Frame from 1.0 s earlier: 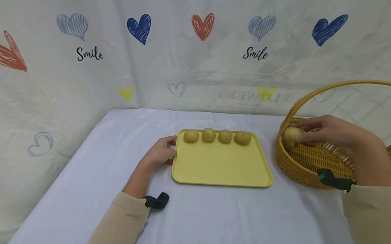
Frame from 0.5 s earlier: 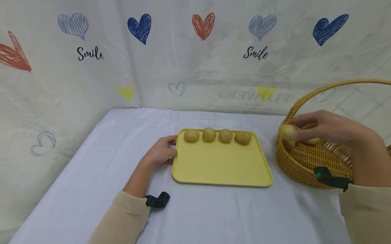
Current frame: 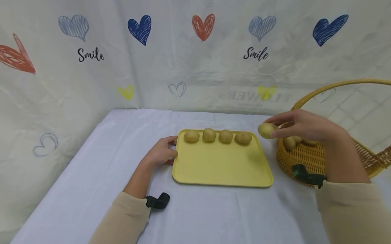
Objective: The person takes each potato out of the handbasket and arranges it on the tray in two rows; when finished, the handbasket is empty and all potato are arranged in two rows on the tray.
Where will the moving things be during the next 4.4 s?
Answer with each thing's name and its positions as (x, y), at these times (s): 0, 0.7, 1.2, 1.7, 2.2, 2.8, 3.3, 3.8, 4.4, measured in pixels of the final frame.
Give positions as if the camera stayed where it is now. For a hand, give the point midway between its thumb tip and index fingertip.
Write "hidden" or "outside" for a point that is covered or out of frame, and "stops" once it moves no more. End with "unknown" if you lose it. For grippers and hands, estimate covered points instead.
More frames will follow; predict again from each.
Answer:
round yellow potato: (268, 130) (246, 134) (228, 142) (208, 150) (199, 158) (194, 165) stops
right hand: (273, 129) (252, 134) (233, 142) (214, 150) (203, 158) (199, 165) (199, 165) (199, 166) (203, 160)

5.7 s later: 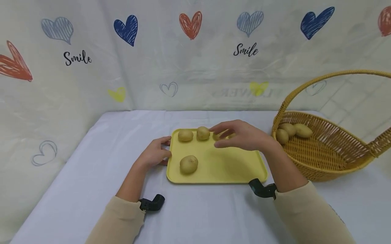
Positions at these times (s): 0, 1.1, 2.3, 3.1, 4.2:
right hand: (218, 139) (251, 127) (292, 121) (289, 128) (286, 135)

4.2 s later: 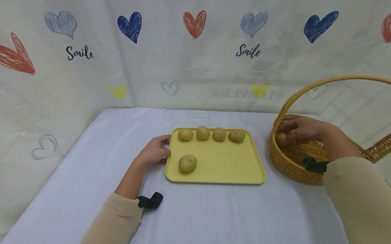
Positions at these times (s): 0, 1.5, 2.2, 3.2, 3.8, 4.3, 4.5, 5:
round yellow potato: (282, 139) (283, 140) (286, 134) (284, 131) (276, 132) (263, 132) (259, 134) (246, 136)
right hand: (285, 137) (286, 139) (290, 132) (291, 129) (281, 130) (269, 131) (264, 132) (250, 135)

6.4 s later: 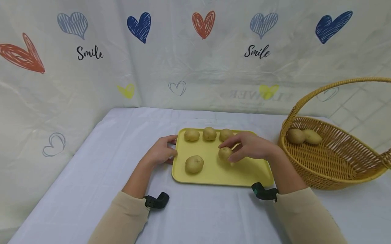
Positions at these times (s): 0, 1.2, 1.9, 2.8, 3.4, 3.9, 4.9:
round yellow potato: (226, 155) (214, 164) stops
right hand: (230, 154) (218, 165) (222, 163) (233, 145) (246, 136) (255, 133) (282, 125)

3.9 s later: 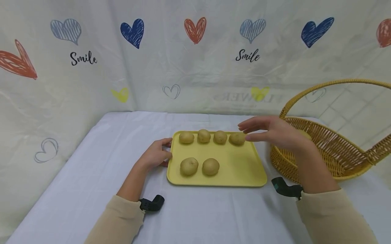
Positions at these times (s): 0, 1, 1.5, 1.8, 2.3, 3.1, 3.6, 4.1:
right hand: (247, 133) (273, 125) (281, 126) (287, 125) (294, 122) (309, 127) (313, 133) (309, 135)

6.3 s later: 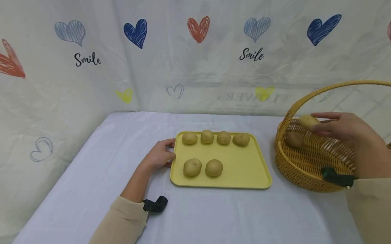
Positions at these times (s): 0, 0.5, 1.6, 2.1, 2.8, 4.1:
oblong yellow potato: (309, 123) (310, 120) (309, 123) (308, 126) (299, 133) (259, 148)
right hand: (317, 119) (321, 117) (319, 119) (317, 122) (306, 129) (265, 147)

